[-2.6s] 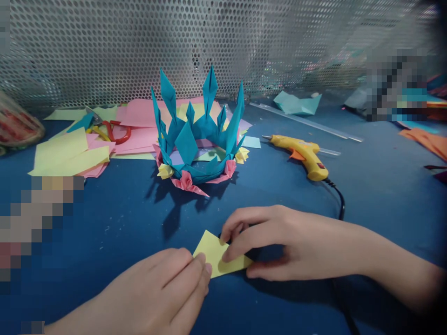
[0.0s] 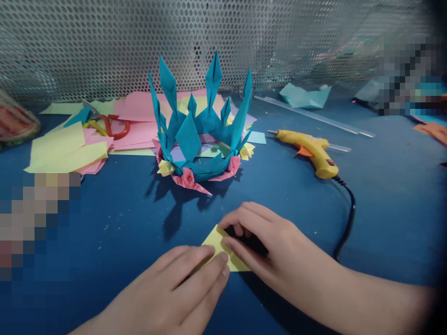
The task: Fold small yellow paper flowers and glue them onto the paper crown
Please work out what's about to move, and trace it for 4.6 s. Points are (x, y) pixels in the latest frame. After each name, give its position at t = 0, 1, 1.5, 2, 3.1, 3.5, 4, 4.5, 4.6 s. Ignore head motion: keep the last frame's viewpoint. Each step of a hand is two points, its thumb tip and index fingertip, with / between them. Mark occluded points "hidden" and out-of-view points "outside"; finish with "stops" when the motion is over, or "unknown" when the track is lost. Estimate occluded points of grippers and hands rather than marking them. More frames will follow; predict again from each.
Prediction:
small folded yellow paper: (220, 251) (222, 253) (222, 251) (221, 252) (223, 229) (223, 231) (223, 228) (221, 230) (220, 231)
left hand: (209, 290)/(228, 277) (220, 317)/(231, 295) (214, 308)/(231, 291) (226, 310)/(238, 289) (208, 304)/(225, 247) (206, 299)/(227, 245) (207, 303)/(223, 248) (198, 296)/(227, 246) (198, 296)/(228, 247)
right hand: (232, 234)/(223, 240) (235, 244)/(236, 245) (245, 235)/(235, 251) (223, 242)/(202, 224) (237, 217)/(225, 217) (241, 224)/(232, 229) (245, 225)/(234, 233) (251, 246)/(228, 243) (251, 246)/(229, 244)

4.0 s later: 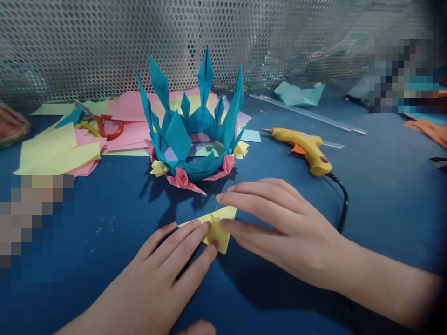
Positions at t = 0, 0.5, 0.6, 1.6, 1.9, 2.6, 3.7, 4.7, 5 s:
left hand: (201, 304)/(217, 248) (192, 297)/(220, 245) (192, 297)/(221, 246) (198, 299)/(227, 252) (200, 304)/(227, 251) (198, 298)/(228, 253) (187, 286)/(204, 289) (207, 294)/(221, 251) (211, 295)/(220, 251)
right hand: (237, 224)/(227, 232) (242, 245)/(222, 243) (242, 245)/(222, 243) (243, 243)/(214, 239) (235, 232)/(214, 231) unknown

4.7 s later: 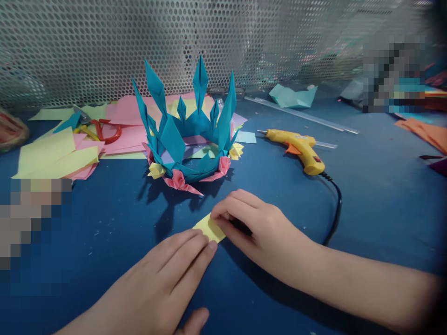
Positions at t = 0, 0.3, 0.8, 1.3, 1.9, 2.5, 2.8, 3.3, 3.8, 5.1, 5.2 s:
small folded yellow paper: (210, 230) (210, 230) (209, 231) (208, 230) (204, 230) (217, 258) (216, 253) (218, 262) (209, 250) (203, 244) (205, 245)
left hand: (204, 294)/(218, 250) (208, 294)/(217, 251) (207, 294)/(216, 254) (205, 294)/(219, 281) (208, 298)/(220, 272) (209, 302)/(215, 283) (211, 307)/(210, 282) (216, 300)/(211, 269) (186, 263)/(203, 258) (189, 287)/(213, 274) (189, 281)/(215, 272)
right hand: (222, 216)/(217, 227) (220, 217)/(213, 226) (222, 216)/(216, 219) (218, 228)/(216, 223) (219, 229)/(198, 219) (224, 240)/(200, 214) (217, 261)/(200, 223) (221, 246)/(210, 242) (223, 234)/(213, 241) (242, 265)/(206, 263) (242, 260)/(211, 263)

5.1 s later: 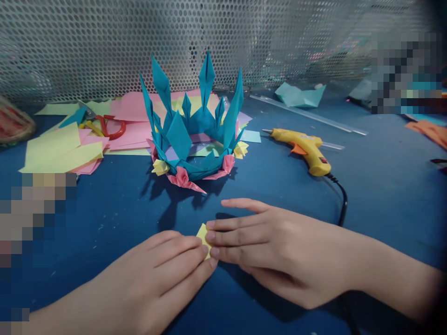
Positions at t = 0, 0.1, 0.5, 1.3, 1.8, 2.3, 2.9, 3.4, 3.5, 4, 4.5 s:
small folded yellow paper: (206, 241) (207, 242) (209, 243) (208, 245) (210, 244) (213, 241) (214, 242) (216, 242) (216, 248) (217, 233) (222, 228)
left hand: (192, 283)/(215, 271) (192, 277)/(217, 269) (190, 271)/(217, 265) (183, 255)/(201, 247) (189, 254)/(210, 241) (186, 249)/(208, 242) (186, 251)/(209, 232) (184, 251)/(212, 238) (186, 252)/(212, 241) (186, 254)/(214, 237) (187, 257)/(218, 235)
right hand: (245, 263)/(208, 260) (245, 258)/(214, 261) (250, 266)/(221, 264) (222, 245)/(215, 239) (218, 239)/(220, 239) (220, 229)/(206, 226) (223, 243)/(215, 229) (220, 248)/(214, 235) (224, 245)/(212, 241) (225, 224)/(216, 234) (236, 233)/(237, 231)

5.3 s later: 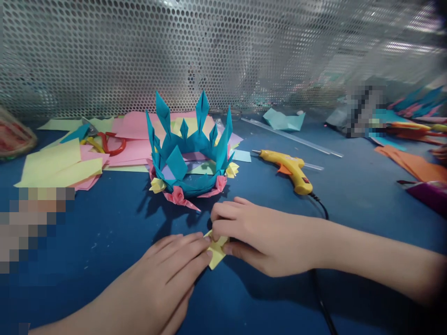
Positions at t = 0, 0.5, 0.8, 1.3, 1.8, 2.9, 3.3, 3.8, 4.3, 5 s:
small folded yellow paper: (217, 249) (217, 247) (215, 242) (215, 242) (216, 242) (204, 234) (199, 229) (208, 244) stops
left hand: (175, 281)/(215, 262) (176, 277)/(222, 257) (174, 272)/(220, 260) (185, 272)/(220, 259) (173, 276)/(221, 260) (190, 273)/(214, 265) (192, 274)/(215, 258) (201, 285)/(215, 276) (197, 289)/(214, 281) (200, 289)/(213, 281)
right hand: (229, 245)/(226, 251) (216, 241)/(211, 235) (216, 238)/(208, 230) (220, 236)/(207, 231) (215, 225)/(208, 221) (209, 242)/(197, 222) (211, 233)/(192, 215) (207, 244)/(201, 230) (216, 228)/(203, 232) (215, 234)/(205, 241)

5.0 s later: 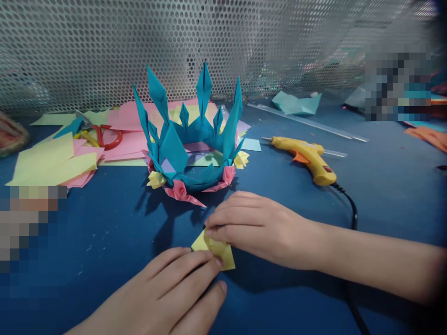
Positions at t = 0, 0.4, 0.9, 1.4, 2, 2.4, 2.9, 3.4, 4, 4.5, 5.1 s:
small folded yellow paper: (215, 249) (216, 252) (215, 254) (214, 249) (213, 249) (214, 248) (215, 248) (216, 247) (219, 246) (220, 245) (224, 223)
left hand: (207, 304)/(222, 289) (203, 300)/(222, 288) (209, 299)/(225, 286) (206, 303)/(222, 291) (208, 302)/(223, 288) (210, 298)/(223, 288) (205, 296)/(221, 287) (199, 288)/(220, 271) (194, 286)/(219, 259) (195, 288)/(220, 259) (190, 274)/(208, 252)
right hand: (224, 236)/(212, 243) (223, 233)/(202, 234) (216, 237)/(206, 240) (224, 236)/(211, 241) (228, 245)/(211, 242) (228, 242)/(214, 241) (236, 248)/(219, 245) (240, 245)/(223, 247) (250, 242)/(230, 251) (228, 239)/(224, 222) (240, 224)/(234, 238)

